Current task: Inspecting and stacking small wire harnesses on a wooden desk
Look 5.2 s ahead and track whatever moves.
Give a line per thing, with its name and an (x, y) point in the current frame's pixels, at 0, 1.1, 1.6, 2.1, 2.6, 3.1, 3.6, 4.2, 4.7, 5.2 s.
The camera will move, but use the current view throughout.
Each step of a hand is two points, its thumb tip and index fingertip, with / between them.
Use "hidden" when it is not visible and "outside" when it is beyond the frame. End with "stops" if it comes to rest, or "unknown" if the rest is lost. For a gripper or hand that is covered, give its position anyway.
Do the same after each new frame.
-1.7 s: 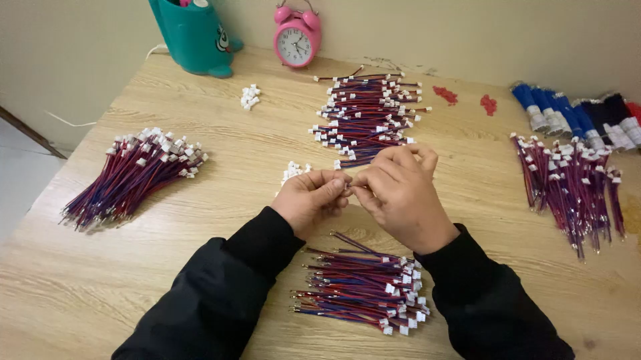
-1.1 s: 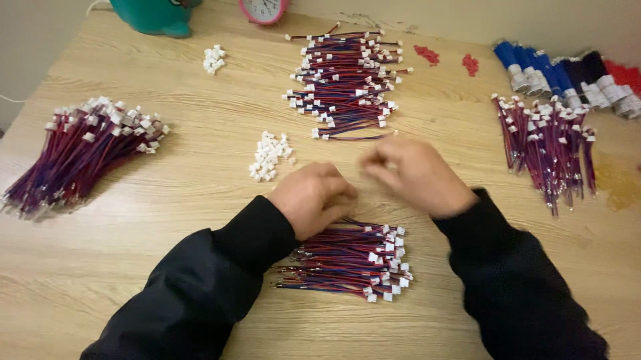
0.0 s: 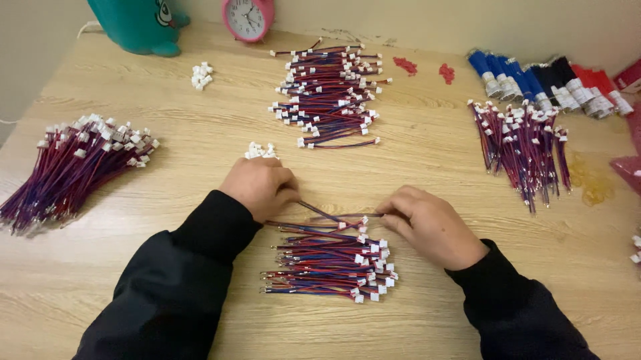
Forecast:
red and blue wire harness: (351, 215) (352, 182) (359, 174) (337, 182) (337, 172) (335, 166) (333, 172) stops
left hand: (296, 195)/(291, 188) (355, 189)/(359, 183) (321, 181)/(325, 179) (329, 186)/(332, 182) (328, 175)/(327, 171) (325, 168)/(325, 167) (324, 170)/(327, 169) (270, 141)/(268, 136) (292, 181)/(287, 175) (267, 163)/(266, 160)
right hand: (381, 219)/(378, 213) (362, 186)/(362, 148) (403, 168)/(404, 143) (338, 181)/(340, 183) (348, 171)/(346, 178) (342, 165)/(337, 166) (336, 173)/(333, 172) stops

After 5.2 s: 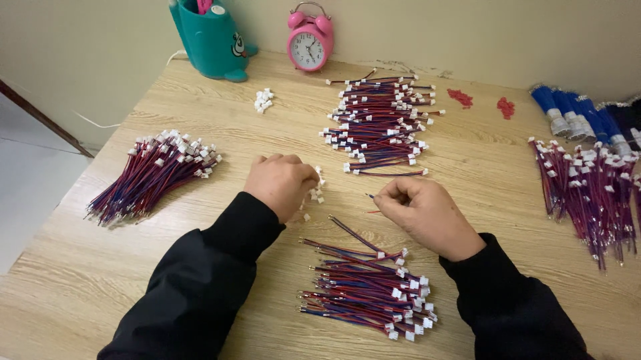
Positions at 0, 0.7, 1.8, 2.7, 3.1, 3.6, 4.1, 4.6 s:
left hand: (314, 185)/(314, 182) (343, 195)/(342, 186) (368, 198)/(368, 195) (354, 186)/(359, 179) (356, 188)/(362, 184) (359, 189)/(364, 184) stops

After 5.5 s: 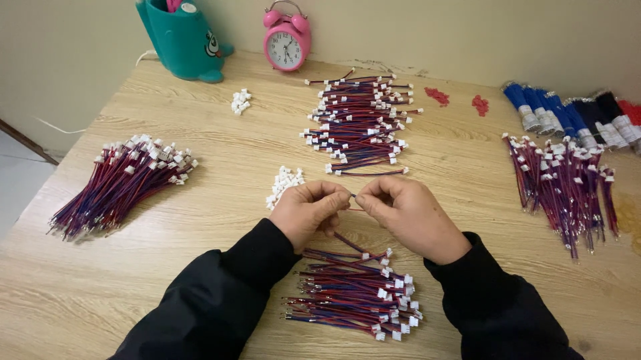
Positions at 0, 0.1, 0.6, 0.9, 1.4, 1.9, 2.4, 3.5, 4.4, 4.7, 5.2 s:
left hand: (349, 196)/(348, 195) (350, 196)/(348, 195) (347, 194)/(347, 194) (347, 196)/(346, 194) (347, 197)/(347, 193) (346, 197)/(347, 196) (344, 192)/(345, 189) (339, 193)/(341, 180) (348, 203)/(344, 179) (344, 192)/(347, 184) (347, 194)/(347, 188)

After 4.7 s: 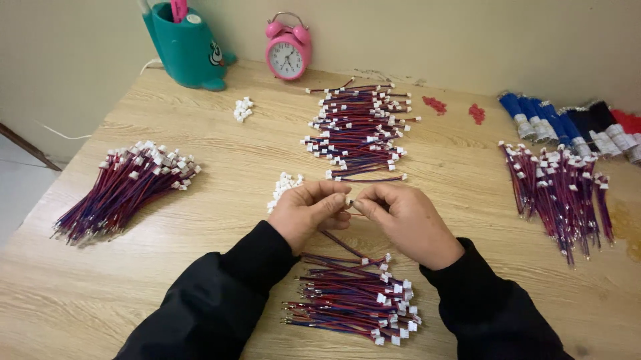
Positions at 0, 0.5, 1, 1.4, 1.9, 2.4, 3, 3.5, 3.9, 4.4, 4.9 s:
red and blue wire harness: (354, 204) (352, 204) (349, 198) (349, 196) (349, 195) (350, 196) (354, 184) (357, 191) stops
red and blue wire harness: (340, 260) (340, 260) (340, 260) (340, 260) (340, 260) (340, 260) (340, 260) (340, 260) (357, 259) (357, 234) (364, 223)
small white connector housing: (348, 201) (349, 203) (341, 197) (340, 196) (340, 196) (340, 197) (342, 184) (334, 189) (328, 193) stops
left hand: (344, 199)/(346, 191) (346, 200)/(346, 195) (338, 194)/(341, 188) (336, 193)/(340, 187) (336, 194)/(342, 190) (337, 196)/(343, 190) (338, 187)/(339, 180) (339, 211)/(349, 193) (352, 261)/(350, 251) (349, 239)/(350, 232) (358, 226)/(363, 223)
right hand: (361, 202)/(356, 206) (358, 203)/(355, 207) (355, 206)/(350, 205) (355, 203)/(356, 205) (359, 202)/(359, 203) (359, 201)/(359, 203) (357, 195)/(362, 192) (355, 256)/(367, 251) (368, 264)/(374, 256) (364, 237)/(364, 225) (368, 223)/(367, 222)

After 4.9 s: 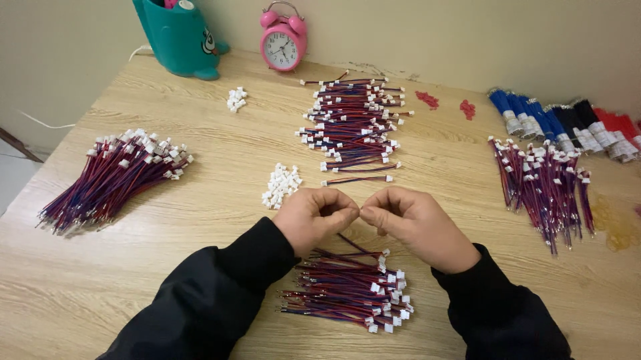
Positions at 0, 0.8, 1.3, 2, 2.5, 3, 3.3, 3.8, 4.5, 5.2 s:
red and blue wire harness: (360, 211) (357, 203) (345, 191) (346, 189) (346, 189) (342, 193) (339, 198) (341, 198) (344, 197) (344, 192)
left hand: (352, 215)/(357, 212) (337, 206)/(337, 202) (334, 194)/(335, 189) (336, 188)/(335, 187) (334, 186)/(336, 183) (311, 176)/(315, 169) (292, 174)/(294, 166) (298, 180)/(296, 180) (335, 195)/(336, 193) (333, 191)/(333, 187)
right hand: (363, 211)/(362, 210) (349, 204)/(347, 194) (355, 195)/(351, 199) (355, 193)/(351, 197) (352, 190)/(345, 184) (348, 198)/(347, 198) (344, 206)/(344, 205) (346, 204)/(344, 206) (348, 203)/(346, 203) (352, 194)/(348, 194)

